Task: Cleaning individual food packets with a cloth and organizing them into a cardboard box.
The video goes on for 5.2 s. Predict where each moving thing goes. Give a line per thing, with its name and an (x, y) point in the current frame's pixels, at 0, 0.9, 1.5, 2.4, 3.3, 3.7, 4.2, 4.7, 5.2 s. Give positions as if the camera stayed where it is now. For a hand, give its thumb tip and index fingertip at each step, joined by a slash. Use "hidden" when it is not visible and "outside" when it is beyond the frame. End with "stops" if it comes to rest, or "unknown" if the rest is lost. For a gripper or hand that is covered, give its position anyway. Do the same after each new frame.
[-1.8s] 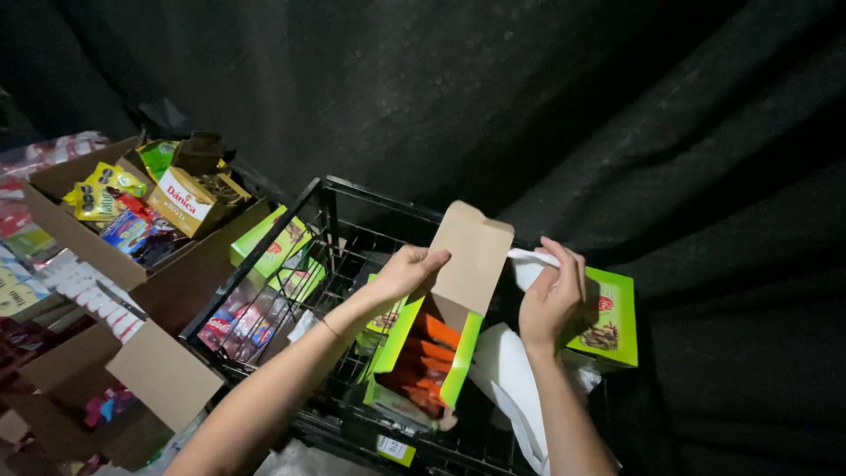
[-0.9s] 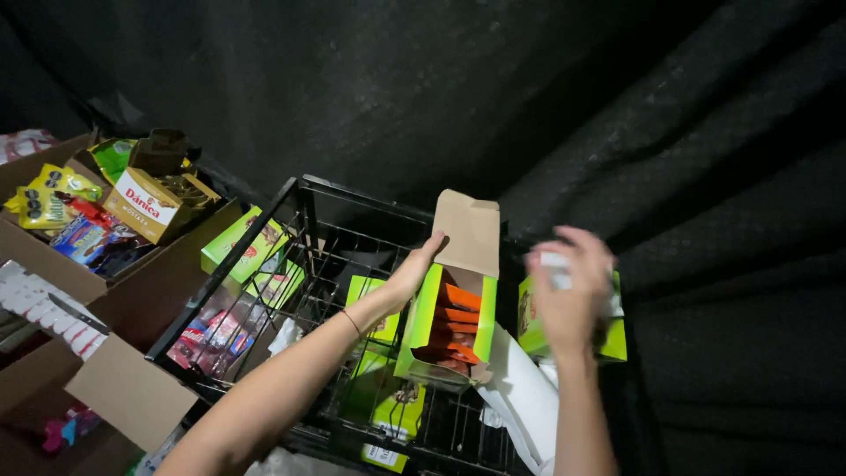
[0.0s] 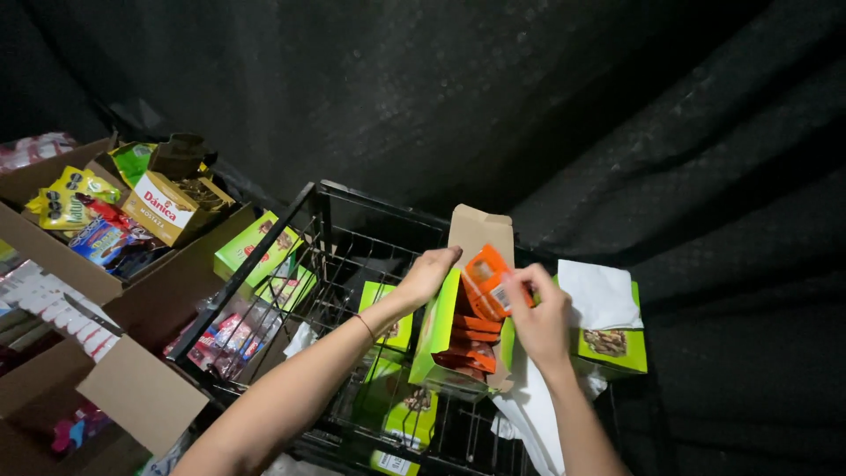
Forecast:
orange snack packet: (490, 283) (498, 248) (501, 269) (416, 217) (352, 265) (349, 266) stops
orange snack packet: hidden hidden hidden hidden hidden hidden hidden (493, 300) (501, 279)
left hand: (462, 246)/(469, 264) (483, 252)/(490, 240) (507, 275)/(500, 243) (399, 197)/(402, 180) (334, 251)/(324, 235) (367, 252)/(360, 223) (495, 257)/(501, 258) (486, 260)/(498, 265) (503, 284)/(496, 267)
right hand: (504, 279)/(508, 291) (564, 266)/(551, 262) (518, 274)/(534, 267) (519, 272)/(523, 261) (488, 293)/(483, 283) (477, 297)/(469, 291) (466, 331)/(479, 328) (475, 292)/(482, 297) (529, 259)/(524, 263)

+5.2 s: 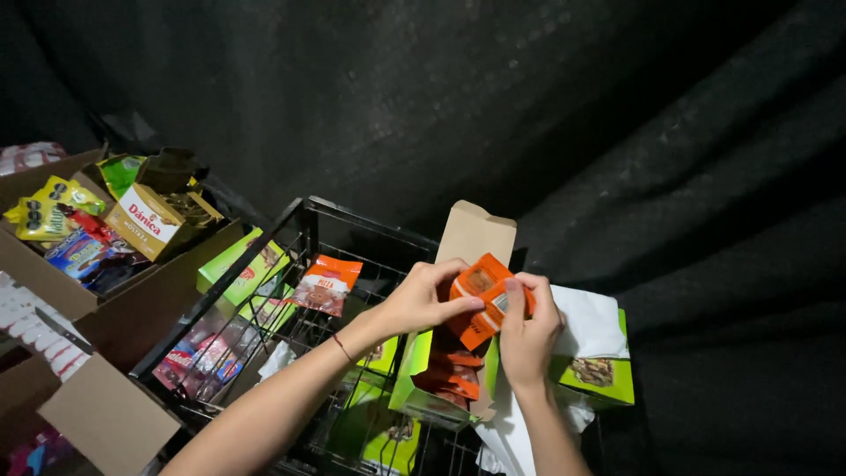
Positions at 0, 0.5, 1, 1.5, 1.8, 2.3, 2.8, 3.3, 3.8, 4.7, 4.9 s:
orange snack packet: (484, 299) (469, 253) (477, 278) (480, 269) (435, 221) (391, 296) (386, 302) (388, 304) (394, 305) stops
orange snack packet: hidden hidden hidden hidden hidden hidden hidden hidden (463, 342) (513, 283) (494, 269)
left hand: (487, 305)/(480, 287) (461, 258)/(454, 232) (469, 289)/(449, 289) (458, 258)/(446, 249) (410, 212)/(395, 210) (377, 286)/(390, 256) (362, 281)/(375, 271) (375, 280)/(384, 255) (443, 261)/(456, 260) (495, 316)/(504, 270) (479, 278)/(480, 254)
right hand: (514, 279)/(509, 284) (461, 295)/(473, 273) (517, 280)/(499, 268) (503, 282)/(510, 271) (503, 280)/(496, 269) (462, 317)/(452, 323) (436, 343)/(439, 345) (440, 354)/(441, 353) (442, 327)/(453, 339) (538, 269)/(521, 276) (539, 273)/(518, 275)

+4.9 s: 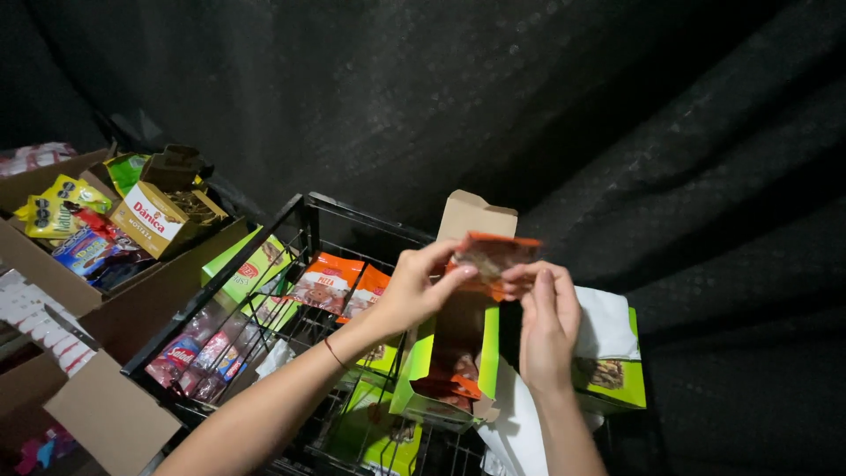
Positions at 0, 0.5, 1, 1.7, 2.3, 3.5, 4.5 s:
orange snack packet: (494, 263) (484, 252) (498, 286) (448, 244) (322, 307) (305, 349) (305, 349)
orange snack packet: hidden hidden hidden hidden hidden (464, 324) (517, 270)
left hand: (481, 274)/(481, 249) (471, 259)/(468, 234) (483, 282)/(483, 241) (426, 247)/(420, 207) (318, 300)/(312, 268) (384, 281)/(385, 266) (473, 290)/(463, 256)
right hand: (543, 268)/(521, 270) (488, 283)/(522, 283) (545, 275)/(574, 290) (465, 322)/(451, 327) (443, 389)/(455, 371) (467, 309)/(460, 309) (568, 261)/(567, 256)

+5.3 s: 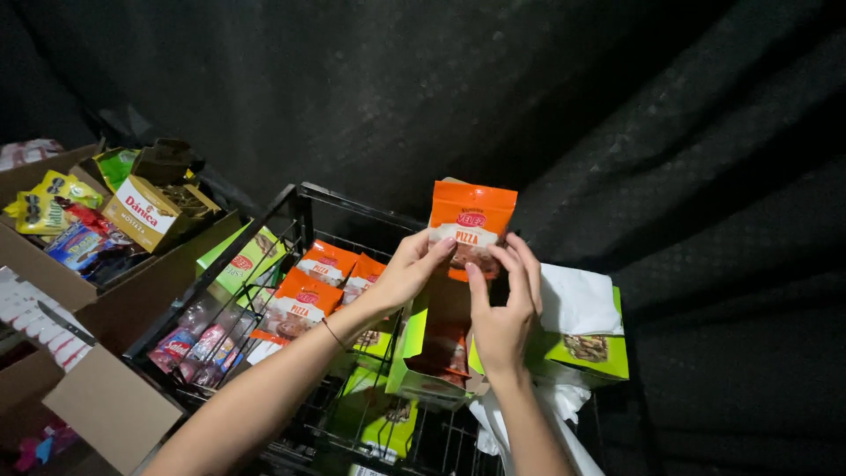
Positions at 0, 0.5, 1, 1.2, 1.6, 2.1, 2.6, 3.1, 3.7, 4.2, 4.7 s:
orange snack packet: (469, 229) (452, 223) (391, 247) (374, 280) (355, 312) (352, 327) (363, 333) stops
orange snack packet: hidden hidden hidden hidden hidden hidden (446, 306) (483, 291) (473, 250) (485, 239) (488, 248)
left hand: (465, 236)/(470, 249) (446, 224)/(444, 216) (385, 240)/(382, 218) (372, 276)/(369, 254) (365, 330)/(366, 290) (347, 326)/(352, 296) (438, 242)/(443, 234) (468, 240)/(467, 246) (467, 238)/(472, 289) (472, 230)/(471, 257) (463, 229)/(461, 256)
right hand: (472, 262)/(490, 248) (483, 265)/(496, 259) (434, 349)/(424, 338) (430, 367)/(429, 341) (432, 378)/(442, 354) (433, 358)/(435, 350) (443, 306)/(445, 313) (517, 268)/(508, 279) (471, 268)/(468, 270) (471, 267)/(472, 261) (489, 263)/(507, 263)

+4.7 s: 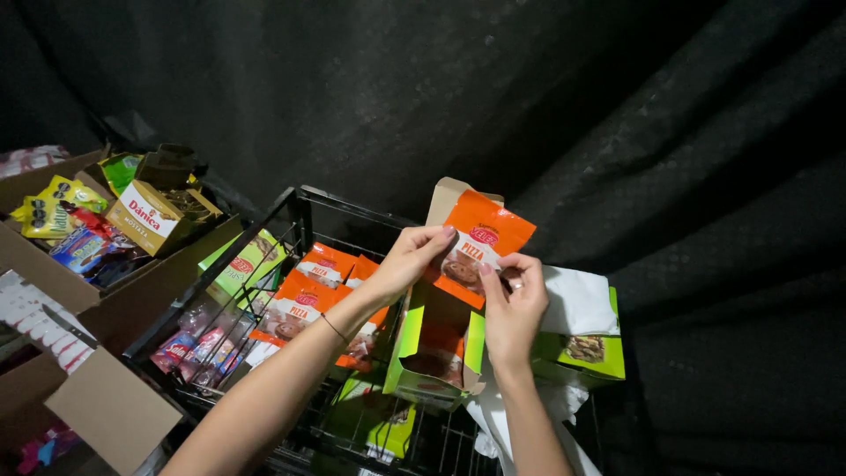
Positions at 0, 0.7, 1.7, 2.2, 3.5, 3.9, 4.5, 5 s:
orange snack packet: (478, 246) (439, 233) (270, 364) (265, 348) stops
orange snack packet: hidden hidden hidden hidden hidden hidden (453, 307) (493, 266)
left hand: (457, 229)/(455, 256) (437, 224)/(437, 204) (280, 337)/(282, 315) (291, 316)/(288, 304) (473, 271)/(478, 275) (472, 271)/(476, 274) (460, 255)/(469, 243) (442, 229)/(443, 225)
right hand: (483, 263)/(501, 262) (480, 263)/(489, 254) (460, 270)/(460, 262) (455, 281)/(446, 276) (438, 364)/(445, 362) (444, 365)/(448, 368) (442, 306)/(441, 296) (517, 268)/(527, 247)

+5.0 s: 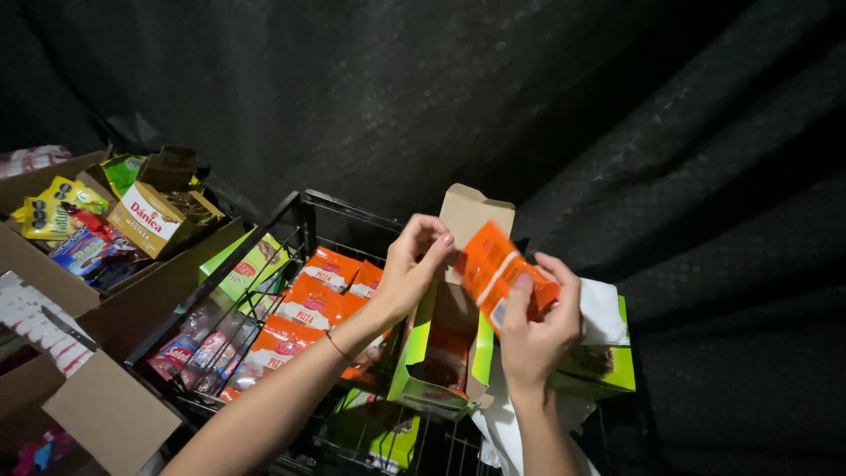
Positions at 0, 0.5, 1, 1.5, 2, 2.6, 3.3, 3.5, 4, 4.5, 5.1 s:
orange snack packet: (504, 276) (473, 231) (474, 242) (443, 236) (378, 294) (340, 396) (346, 404) stops
orange snack packet: hidden hidden hidden hidden hidden hidden hidden hidden (453, 336) (512, 273) (462, 244)
left hand: (450, 237)/(450, 232) (465, 243)/(478, 241) (462, 234)/(474, 239) (433, 219)/(435, 212) (366, 283)/(368, 265) (350, 414)/(343, 357) (496, 294)/(496, 289) (485, 282)/(489, 282) (468, 274)/(477, 268) (446, 241)/(455, 270) (444, 236)/(453, 248)
right hand: (526, 277)/(538, 256) (447, 282)/(446, 278) (481, 278)/(479, 269) (496, 278)/(487, 270) (455, 319)/(446, 314) (454, 362)/(456, 366) (455, 364)/(462, 365) (458, 364)/(461, 363) (452, 322)/(457, 324) (534, 267)/(539, 278) (466, 275)/(478, 270)

